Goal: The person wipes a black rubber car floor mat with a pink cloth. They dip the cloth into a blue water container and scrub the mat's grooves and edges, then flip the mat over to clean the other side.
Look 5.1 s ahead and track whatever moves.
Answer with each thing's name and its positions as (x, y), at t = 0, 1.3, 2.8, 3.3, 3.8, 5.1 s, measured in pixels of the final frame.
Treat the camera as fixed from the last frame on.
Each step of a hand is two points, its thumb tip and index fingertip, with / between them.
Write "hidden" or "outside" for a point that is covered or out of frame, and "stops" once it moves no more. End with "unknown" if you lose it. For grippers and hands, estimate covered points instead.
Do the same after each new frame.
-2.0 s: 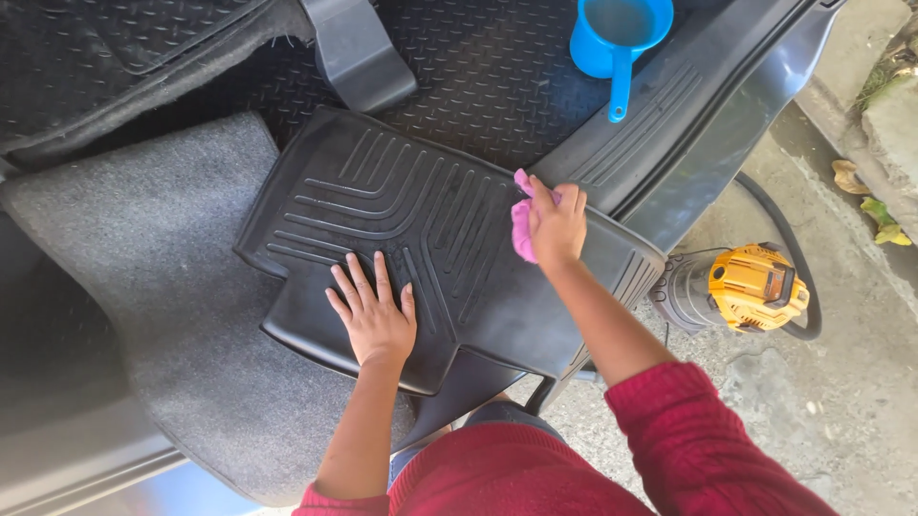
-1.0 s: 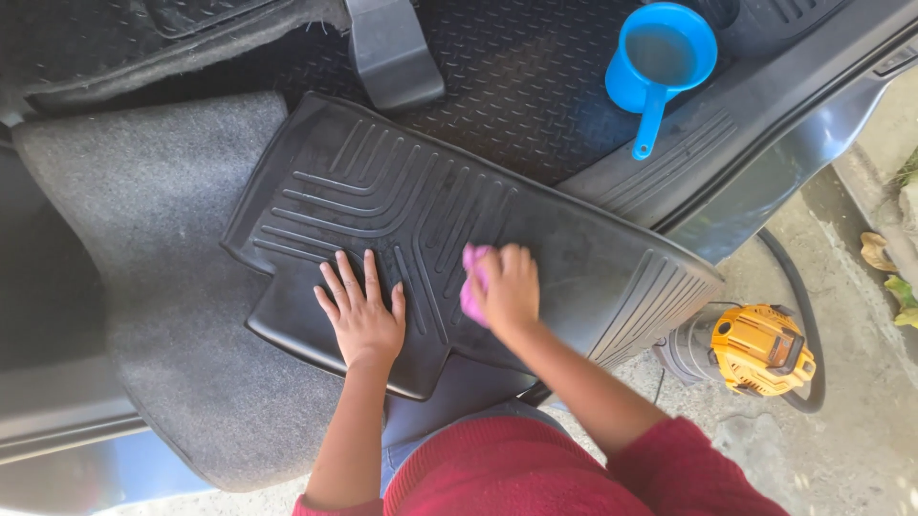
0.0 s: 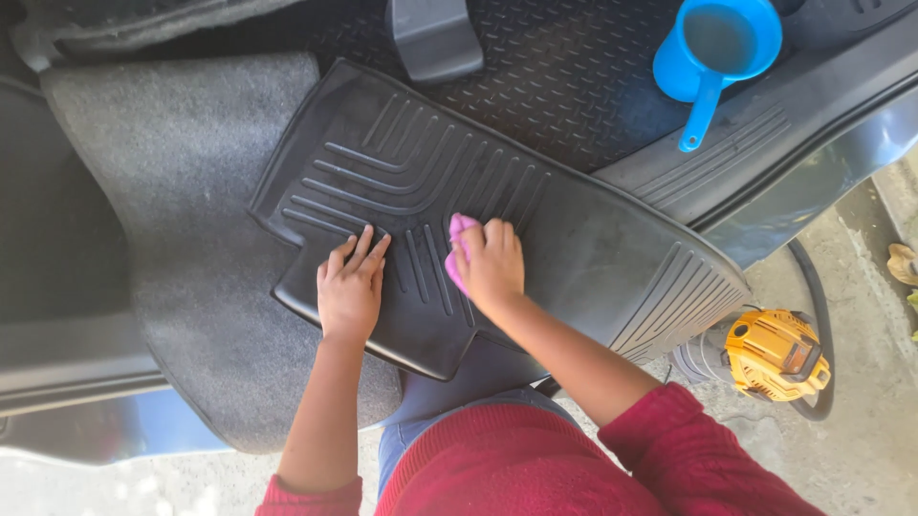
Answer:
pink cloth: (460, 251) (394, 350) (434, 331) (432, 327) (418, 326) (382, 229)
black rubber car floor mat: (581, 272) (553, 266) (588, 268) (587, 276) (544, 269) (452, 240)
left hand: (380, 261)/(386, 238) (307, 241)/(317, 215) (322, 237)/(287, 239) (337, 276)/(286, 277) (242, 235)/(223, 233) (357, 251)/(318, 211)
right hand: (457, 247)/(471, 243) (386, 355)/(383, 350) (426, 331)/(425, 321) (424, 324)/(424, 316) (411, 323)/(409, 308) (377, 210)/(384, 207)

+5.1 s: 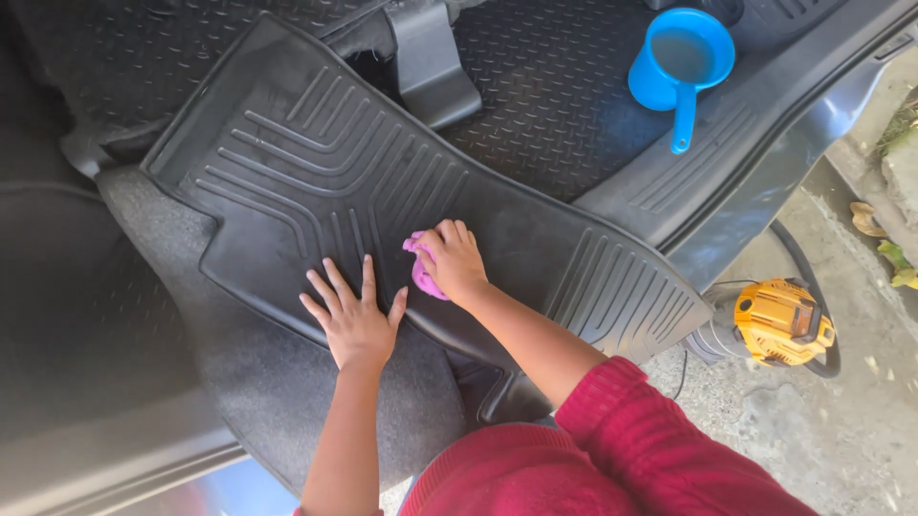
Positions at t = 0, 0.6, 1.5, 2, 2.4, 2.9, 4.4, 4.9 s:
pink cloth: (425, 267) (460, 209) (490, 228) (454, 238) (455, 330) (533, 229) (471, 342) (411, 314)
black rubber car floor mat: (495, 265) (485, 261) (487, 257) (490, 261) (495, 254) (489, 254) (479, 252) (481, 259)
left hand: (411, 290)/(366, 260) (399, 285)/(369, 257) (396, 284)/(368, 254) (391, 284)/(367, 255) (395, 282)/(367, 253) (395, 285)/(366, 253) (376, 281)/(365, 255) (377, 281)/(366, 256)
right hand: (417, 250)/(423, 246) (464, 194)/(475, 181) (489, 213)/(500, 205) (457, 225)/(469, 212) (445, 323)/(448, 314) (529, 213)/(541, 207) (466, 344)/(469, 332) (410, 317)/(409, 294)

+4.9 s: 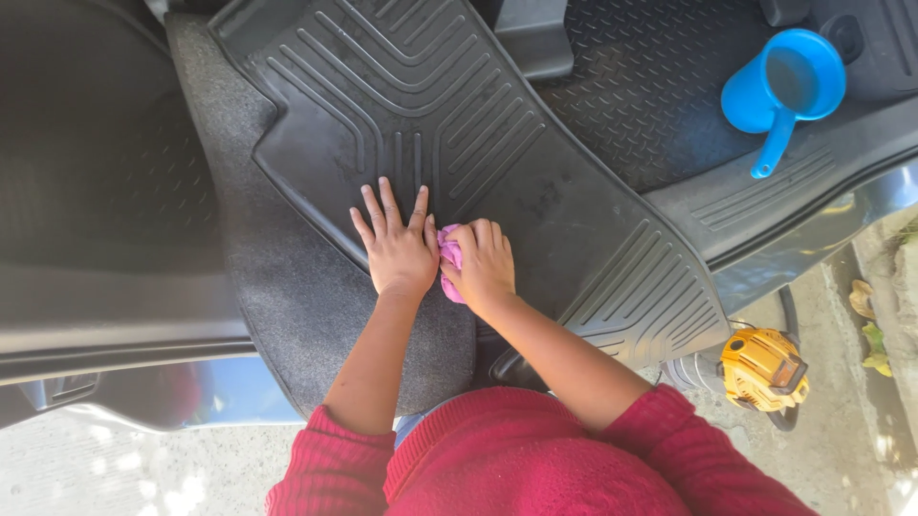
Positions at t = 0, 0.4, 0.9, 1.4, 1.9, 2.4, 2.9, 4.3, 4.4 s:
pink cloth: (450, 262) (477, 286) (523, 324) (521, 305) (439, 262) (529, 293) (528, 319) (538, 285) (545, 262)
left hand: (432, 219)/(425, 191) (428, 218)/(425, 190) (430, 220)/(425, 190) (380, 220)/(397, 202) (376, 219)/(394, 202) (377, 221)/(397, 208) (524, 264)/(515, 219) (514, 271)/(523, 229) (513, 273)/(522, 230)
right hand: (446, 265)/(455, 242) (474, 293)/(482, 265) (525, 342)/(528, 309) (517, 302)/(515, 278) (428, 257)/(421, 234) (527, 288)/(519, 266) (521, 317)/(534, 291) (540, 278)/(540, 251) (548, 253)/(551, 231)

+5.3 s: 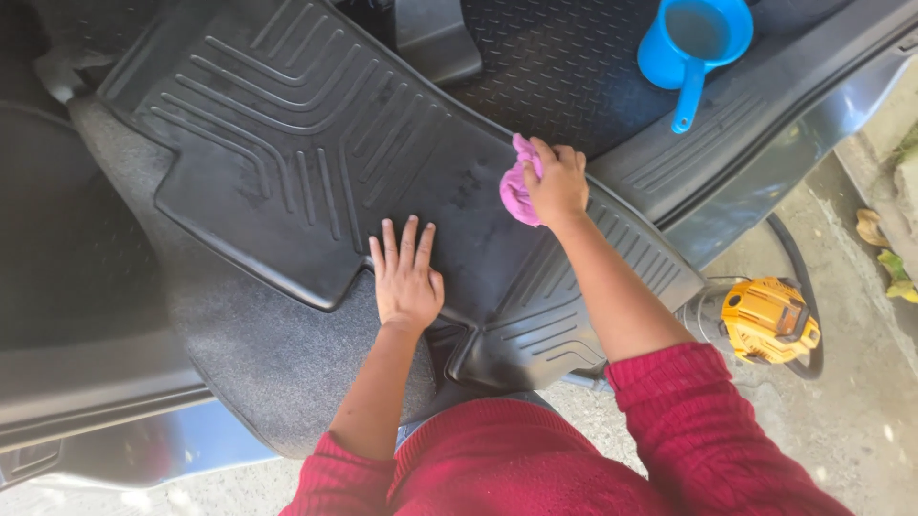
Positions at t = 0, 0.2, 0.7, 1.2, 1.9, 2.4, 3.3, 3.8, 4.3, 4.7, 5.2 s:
pink cloth: (521, 185) (520, 213) (456, 330) (509, 228) (476, 285) (571, 193) (529, 238) (453, 350) (458, 278) (416, 324) (415, 328)
black rubber car floor mat: (466, 215) (448, 209) (435, 201) (434, 197) (435, 193) (434, 193) (432, 196) stops
left hand: (432, 271)/(431, 225) (413, 254)/(413, 212) (442, 273)/(431, 234) (447, 273)/(436, 241) (445, 270)/(437, 237) (443, 269)/(437, 239) (442, 281)/(438, 246) (438, 280)/(440, 247) (422, 278)/(433, 252) stops
right hand: (525, 166)/(533, 141) (516, 201)/(523, 173) (454, 323)/(451, 300) (517, 215)/(525, 212) (457, 312)/(480, 275) (572, 176)/(590, 181) (530, 226)/(546, 228) (444, 361)/(457, 355) (453, 279)/(463, 272) (405, 333)/(420, 337) (408, 334)/(419, 327)

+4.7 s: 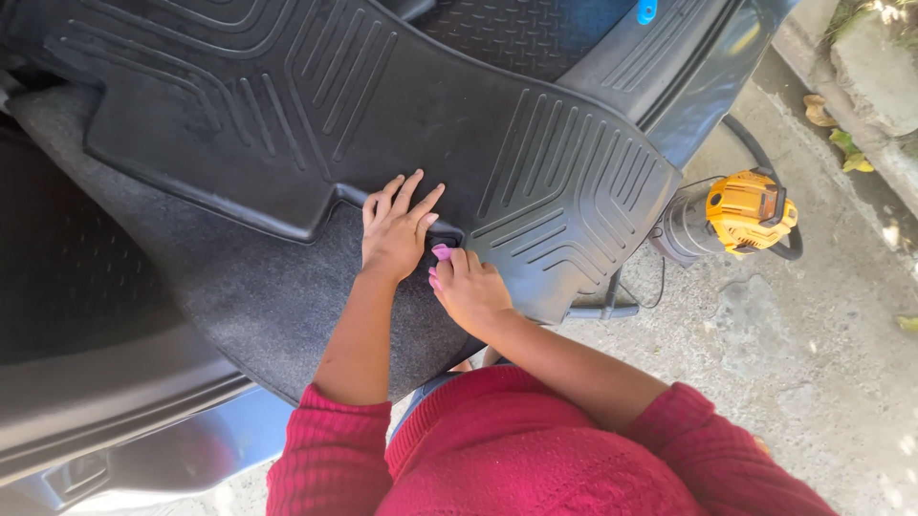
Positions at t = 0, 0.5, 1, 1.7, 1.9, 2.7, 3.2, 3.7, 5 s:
pink cloth: (440, 262) (439, 268) (495, 305) (511, 314) (513, 313) (522, 268) (521, 199) (376, 287) (453, 124)
black rubber car floor mat: (425, 135) (426, 133) (430, 132) (424, 132) (431, 129) (316, 88) (318, 73) (319, 85) (311, 85)
left hand: (434, 213)/(441, 187) (433, 213)/(440, 188) (436, 213)/(440, 187) (444, 232)/(393, 224) (389, 225)/(354, 229) (192, 118)/(205, 147) (360, 255)/(321, 229) (336, 270)/(321, 242) (338, 272)/(338, 244)
right hand: (432, 274)/(447, 274) (434, 275)/(443, 266) (489, 319)/(494, 310) (511, 326)/(504, 317) (514, 328)/(508, 319) (519, 279)/(511, 263) (519, 201)/(513, 177) (379, 307)/(375, 290) (455, 112)/(464, 104)

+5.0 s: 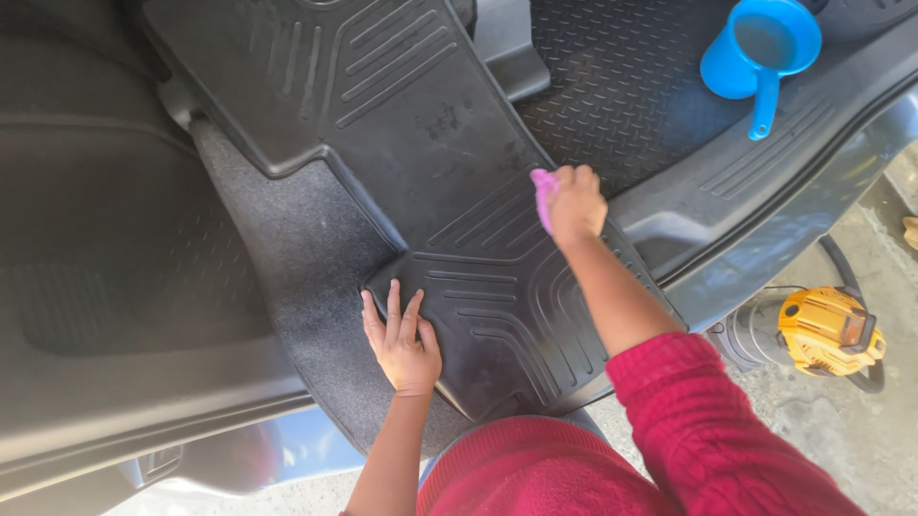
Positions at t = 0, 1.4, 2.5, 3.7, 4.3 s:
pink cloth: (545, 198) (488, 329) (584, 284) (574, 329) (640, 302)
left hand: (414, 318)/(421, 293) (457, 317)/(468, 289) stops
right hand: (549, 187)/(560, 182) (470, 354)/(484, 333) (576, 287)/(593, 296) (561, 327)/(573, 339) (642, 294)/(657, 303)

